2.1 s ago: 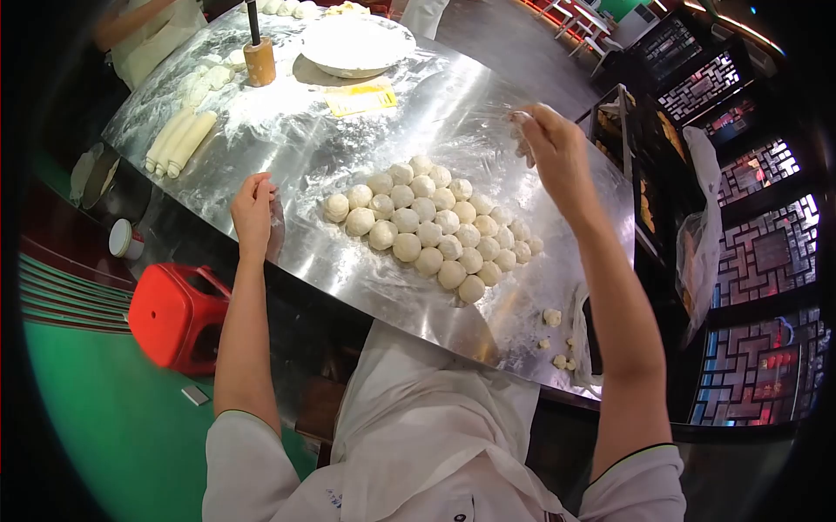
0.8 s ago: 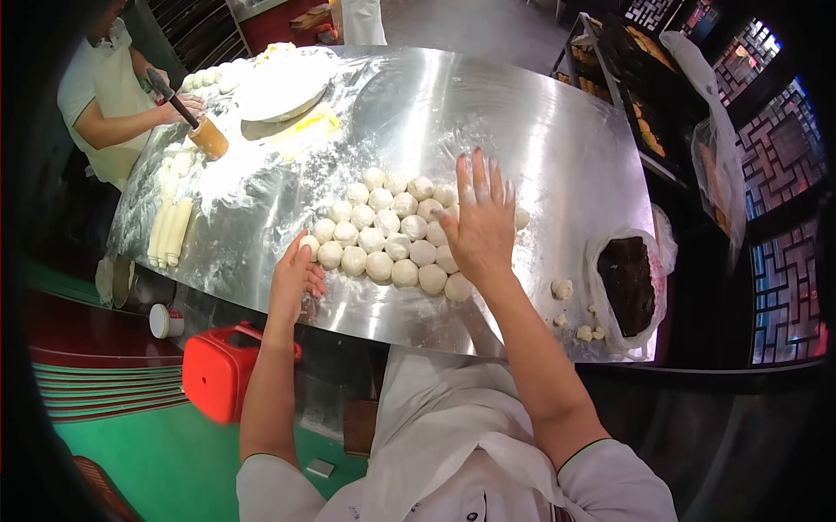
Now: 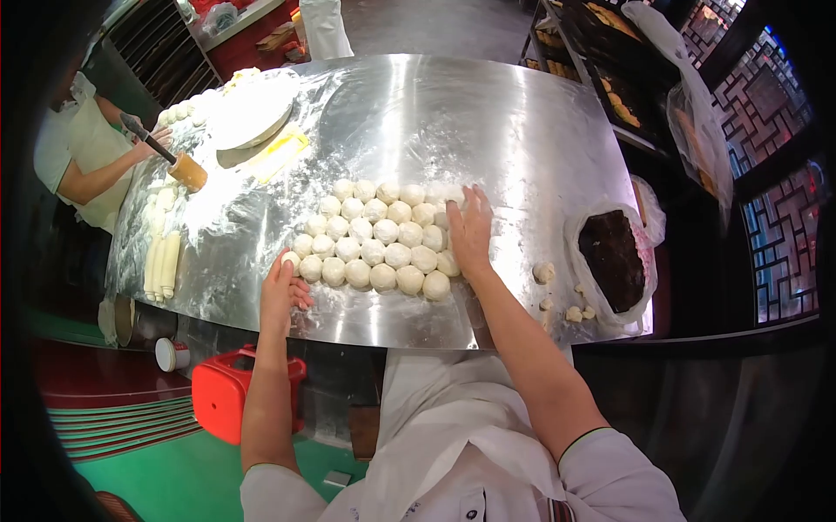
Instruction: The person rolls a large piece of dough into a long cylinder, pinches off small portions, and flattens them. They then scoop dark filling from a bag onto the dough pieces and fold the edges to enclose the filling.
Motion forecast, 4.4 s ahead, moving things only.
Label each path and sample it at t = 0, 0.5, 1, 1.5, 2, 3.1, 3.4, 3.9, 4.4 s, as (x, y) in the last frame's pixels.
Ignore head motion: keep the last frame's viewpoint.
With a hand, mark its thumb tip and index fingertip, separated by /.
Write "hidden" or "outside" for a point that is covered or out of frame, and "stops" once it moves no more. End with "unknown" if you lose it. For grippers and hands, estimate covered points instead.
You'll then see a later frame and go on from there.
batch of round dough balls: (385, 238) (389, 233) (446, 105) (460, 83) stops
dough log: (171, 262) (171, 262) (171, 262) (171, 262) (171, 262) (330, 262) (314, 248) (349, 199) (464, 240)
dough log: (161, 265) (161, 265) (161, 265) (161, 265) (161, 265) (331, 293) (324, 284) (311, 266) (296, 245)
dough log: (151, 264) (151, 264) (151, 264) (151, 264) (151, 264) (247, 275) (238, 269) stops
left hand: (288, 262)/(288, 251) (341, 269)/(314, 255) (422, 117)/(389, 112) (435, 123)/(401, 99) (156, 268)/(137, 282) (338, 290)/(325, 250) (315, 276)/(312, 243) (334, 202)/(335, 196) (466, 252)/(458, 214)
right hand: (450, 207)/(470, 191) (413, 298)/(458, 232) (462, 139)/(501, 101) (475, 132)/(496, 113) (455, 172)/(467, 152) (409, 298)/(410, 262) (502, 273)/(510, 246) (511, 264)/(515, 241) (460, 229)/(469, 203)

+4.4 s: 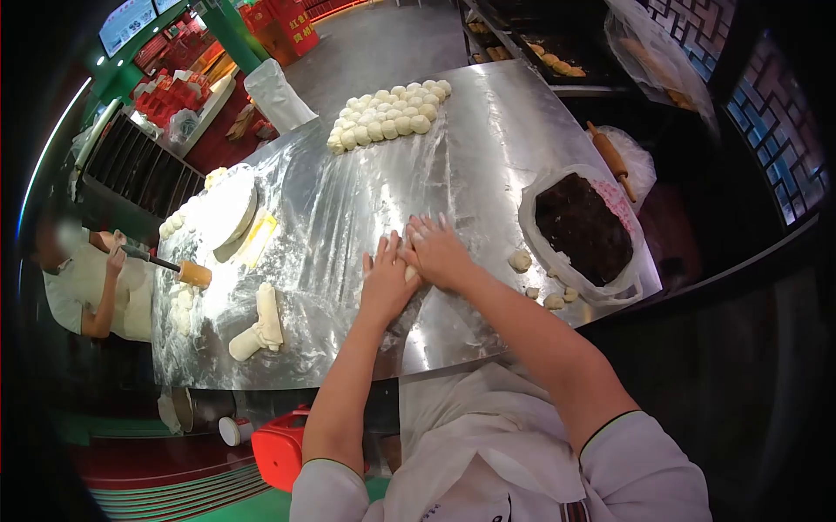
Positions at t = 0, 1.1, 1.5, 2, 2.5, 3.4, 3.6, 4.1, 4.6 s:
dough log: (411, 266) (423, 312) (433, 303) (413, 316) (409, 303) (411, 313) (414, 311) (416, 306) (423, 318)
small dough piece: hidden hidden hidden (434, 237) (469, 208) stops
left hand: (420, 275)/(404, 243) (402, 336)/(392, 302) (426, 282)/(455, 297) (394, 281)/(426, 285) (393, 271)/(423, 278) (385, 267)/(420, 272) (400, 281)/(431, 289) (399, 261)/(425, 270) (408, 282)/(433, 314)
right hand: (404, 257)/(410, 230) (454, 313)/(451, 290) (434, 303)/(431, 277) (422, 248)/(430, 237) (398, 304)/(404, 284) (397, 317)/(398, 294) (403, 295)/(410, 281) (414, 308)/(417, 275) (462, 251)/(469, 223)

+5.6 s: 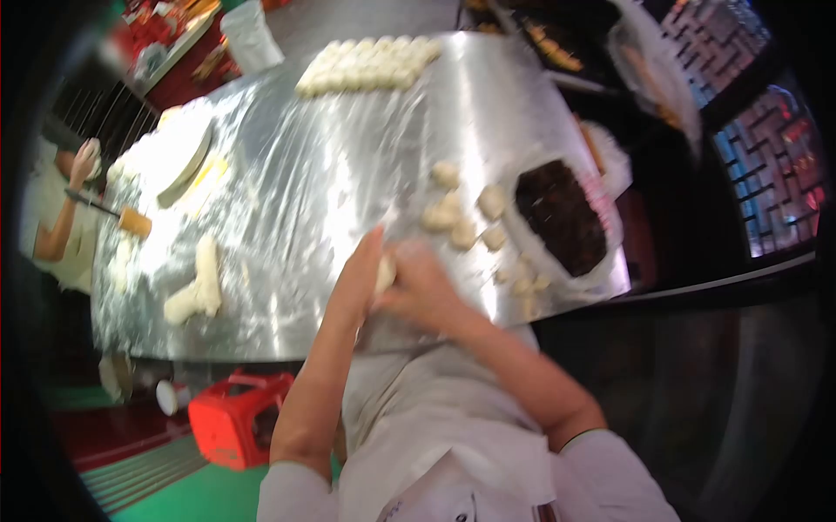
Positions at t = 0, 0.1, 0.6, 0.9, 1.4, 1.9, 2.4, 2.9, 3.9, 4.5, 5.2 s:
dough log: (385, 273) (397, 269) (406, 270) hidden hidden hidden hidden hidden hidden hidden hidden
dough log: (208, 274) (208, 274) (208, 274) (208, 274) (252, 244) (317, 261) (332, 249) (338, 283) (368, 281) (337, 279) (365, 285)
left hand: (366, 228)/(391, 239) (362, 234)/(398, 242) (395, 248)/(418, 263) (333, 260)/(329, 236) (263, 256)/(246, 243) (343, 274)/(323, 242) (325, 250)/(314, 220) (310, 313)/(303, 283) (357, 249)/(388, 261) (313, 222)/(324, 206) (345, 250)/(368, 254)
right hand: (382, 286)/(392, 247) (385, 294)/(400, 253) (436, 211)/(449, 180) (424, 274)/(407, 252) (439, 261)/(418, 244) (412, 274)/(407, 235) (335, 255)/(338, 208) (380, 286)/(374, 266) (356, 284)/(363, 249) (379, 231)/(390, 194) (401, 210)/(412, 190)

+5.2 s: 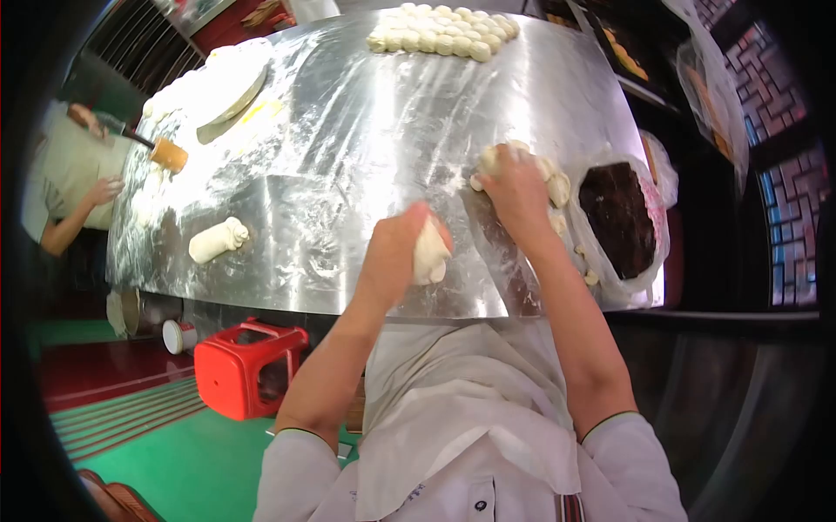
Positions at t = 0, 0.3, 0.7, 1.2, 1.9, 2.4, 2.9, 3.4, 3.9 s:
dough log: (430, 249) (433, 242) (437, 252) (441, 236) (440, 243) (437, 244) hidden hidden hidden
dough log: (218, 240) (218, 240) (218, 240) (218, 240) (218, 240) (218, 240) (218, 240) (222, 229) (381, 245)
left hand: (417, 209)/(437, 217) (418, 181)/(432, 185) (426, 215)/(452, 233) (422, 188)/(449, 206) (419, 180)/(444, 192) (424, 212)/(452, 236) (454, 327)/(457, 284) (234, 238)/(219, 226) (399, 297)/(384, 244)
right hand: (474, 179)/(489, 162) (421, 248)/(431, 214) (454, 193)/(464, 172) (433, 239)/(449, 212) (426, 254)/(440, 217) (497, 179)/(513, 162) (452, 261)/(435, 246) (489, 243)/(478, 220) (391, 309)/(377, 255)

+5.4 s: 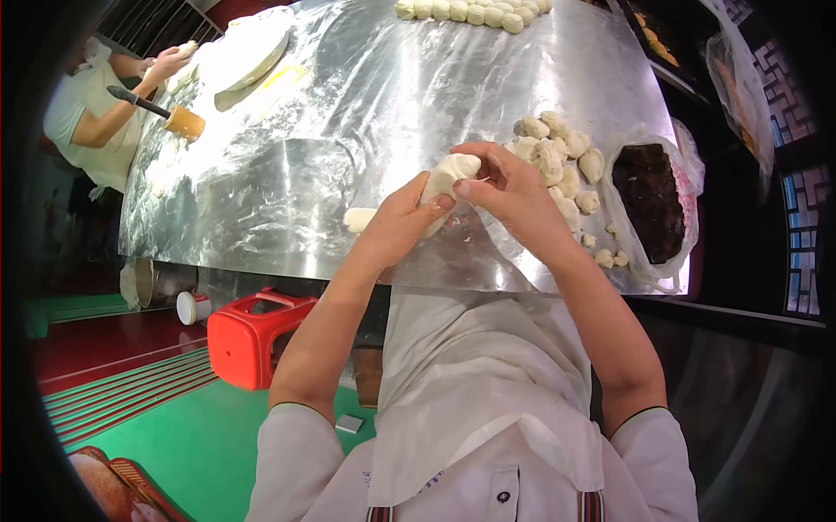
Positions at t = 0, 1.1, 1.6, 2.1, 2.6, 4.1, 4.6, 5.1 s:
dough log: (432, 196) (434, 214) (425, 223) (442, 199) (429, 207) (465, 234) (381, 246) (381, 241)
left hand: (453, 200)/(450, 195) (412, 143)/(448, 152) (406, 178)/(433, 199) (417, 153)/(460, 183) (419, 139)/(437, 143) (459, 181)/(482, 205) (387, 250)/(388, 226) (427, 229)/(424, 186)
right hand: (459, 191)/(455, 155) (419, 217)/(429, 173) (457, 161)/(464, 136) (429, 190)/(455, 164) (455, 204)/(469, 157) (501, 149)/(517, 128) (504, 213)/(502, 198) (576, 259)/(579, 242)

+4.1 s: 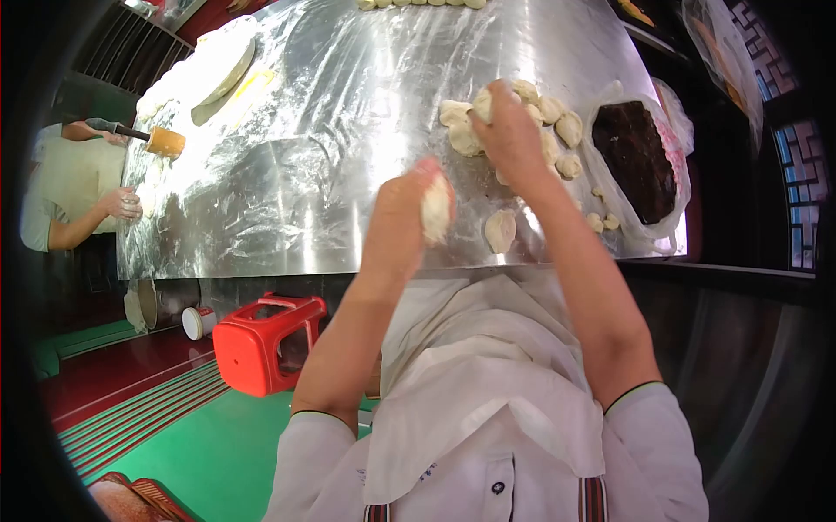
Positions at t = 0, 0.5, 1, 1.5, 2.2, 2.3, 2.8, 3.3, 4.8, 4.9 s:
dough log: (435, 209) (356, 232) (359, 228) stops
plastic bag of dark filling: (635, 162) (635, 162) (635, 162) (633, 166) (633, 163) (630, 164) (640, 144) (634, 142) (630, 135) (630, 135)
left hand: (422, 156)/(451, 178) (362, 236)/(363, 212) (405, 211)/(397, 168) (433, 165)/(417, 129) (628, 200)/(616, 185) (625, 195)/(615, 182) (648, 183)/(648, 204) (632, 199)/(637, 179) (593, 177)/(605, 165) (590, 185)/(601, 174)
right hand: (468, 121)/(483, 98) (481, 185)/(477, 171) (560, 224)/(560, 206) (670, 217)/(682, 200) (672, 216)/(670, 213) (667, 225)/(665, 217) (695, 194)/(682, 170) (666, 205)/(662, 195) (640, 205)/(642, 180) (629, 208)/(631, 182)

